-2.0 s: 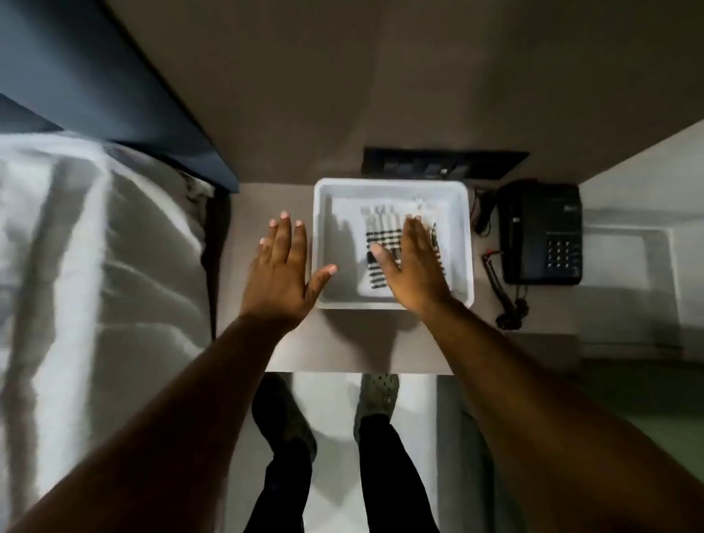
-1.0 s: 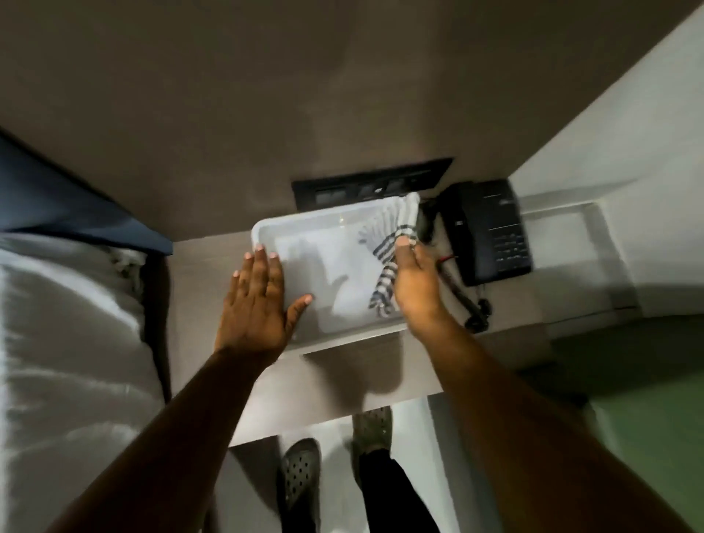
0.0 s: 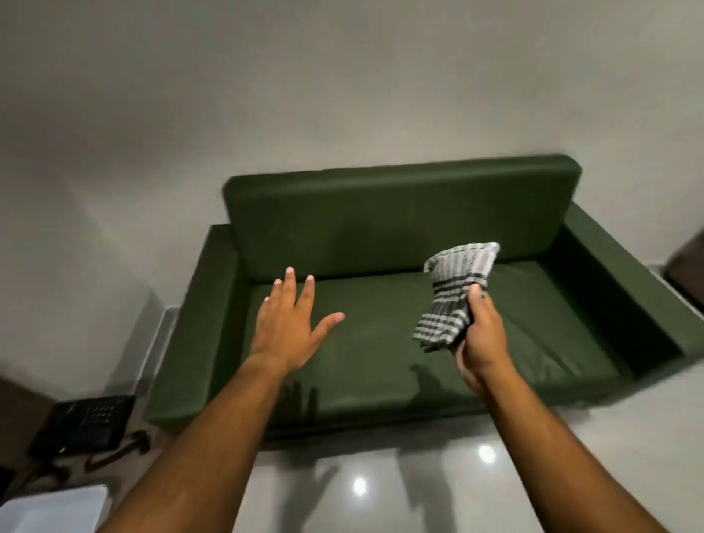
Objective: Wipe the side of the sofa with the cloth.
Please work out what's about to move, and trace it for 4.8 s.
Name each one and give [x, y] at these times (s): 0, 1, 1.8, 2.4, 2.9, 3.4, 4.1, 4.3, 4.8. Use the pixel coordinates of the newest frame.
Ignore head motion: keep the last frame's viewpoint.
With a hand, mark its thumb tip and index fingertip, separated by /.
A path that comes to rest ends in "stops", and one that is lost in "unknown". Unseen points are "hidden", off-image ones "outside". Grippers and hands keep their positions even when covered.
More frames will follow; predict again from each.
black and white checkered cloth: [454, 293] [483, 432] [513, 418] [528, 414] [503, 425] [542, 416] [533, 420] [524, 421] [540, 417]
left hand: [341, 312]/[308, 274] [515, 414]/[532, 391] [514, 412]/[532, 388] [515, 411]/[531, 388] [515, 410]/[532, 388] [514, 409]/[535, 389] [570, 402]/[598, 386] [574, 402]/[604, 387] [571, 402]/[604, 388]
right hand: [470, 289]/[455, 289] [481, 428]/[495, 428] [508, 411]/[523, 417] [523, 408]/[531, 411] [495, 417]/[507, 419] [537, 411]/[540, 414] [532, 415]/[535, 418] [521, 415]/[532, 421] [537, 411]/[546, 418]

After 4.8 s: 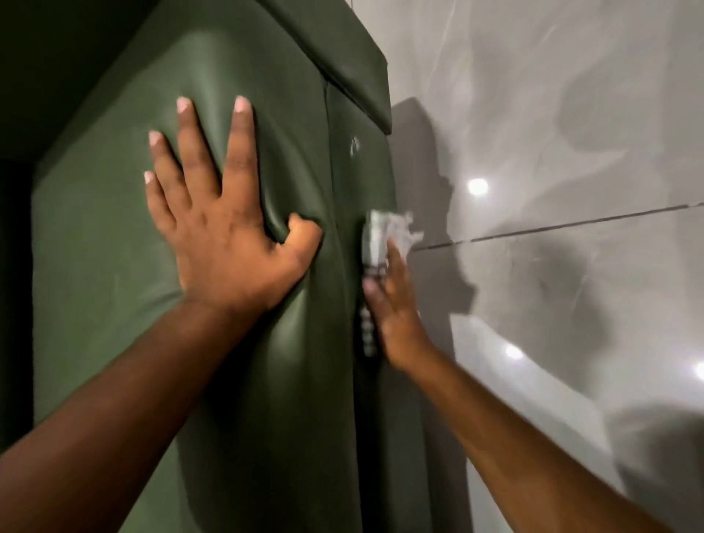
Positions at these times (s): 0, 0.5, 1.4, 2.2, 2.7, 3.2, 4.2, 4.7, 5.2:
black and white checkered cloth: [383, 267] [354, 128] [326, 41] [372, 206] [392, 408] outside [414, 424] [406, 349] [387, 241]
left hand: [302, 220]/[231, 102] [306, 197]/[231, 103] [310, 195]/[238, 107] [310, 199]/[239, 107] [307, 203]/[234, 106] outside/[294, 530] outside [325, 410]/[286, 319] [317, 250]/[268, 152]
right hand: [365, 277]/[388, 239] [335, 143]/[358, 113] [316, 65]/[329, 38] [344, 224]/[357, 185] [365, 433]/[397, 387] outside [405, 442]/[400, 405] [393, 361]/[409, 335] [374, 246]/[390, 220]

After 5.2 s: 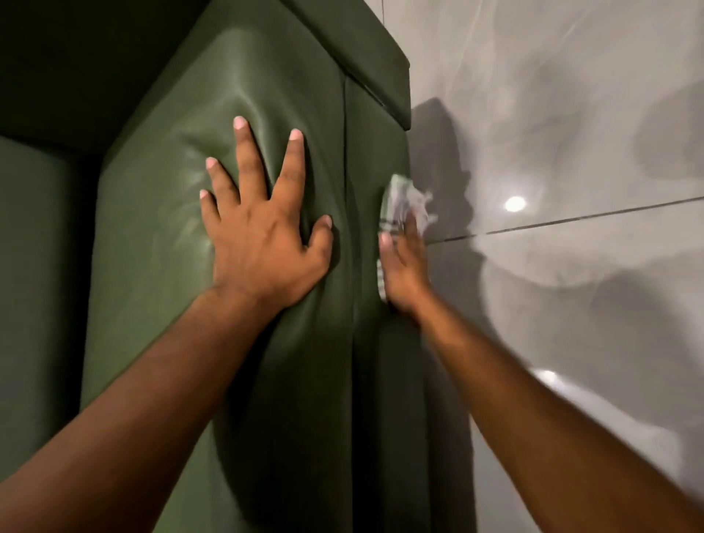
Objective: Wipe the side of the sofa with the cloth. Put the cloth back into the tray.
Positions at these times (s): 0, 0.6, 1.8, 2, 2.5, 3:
black and white checkered cloth: [398, 225] [470, 270] hidden hidden hidden hidden
left hand: [324, 216]/[285, 127] [295, 186]/[246, 110] unknown
right hand: [384, 228]/[403, 207] [495, 236]/[449, 234] unknown

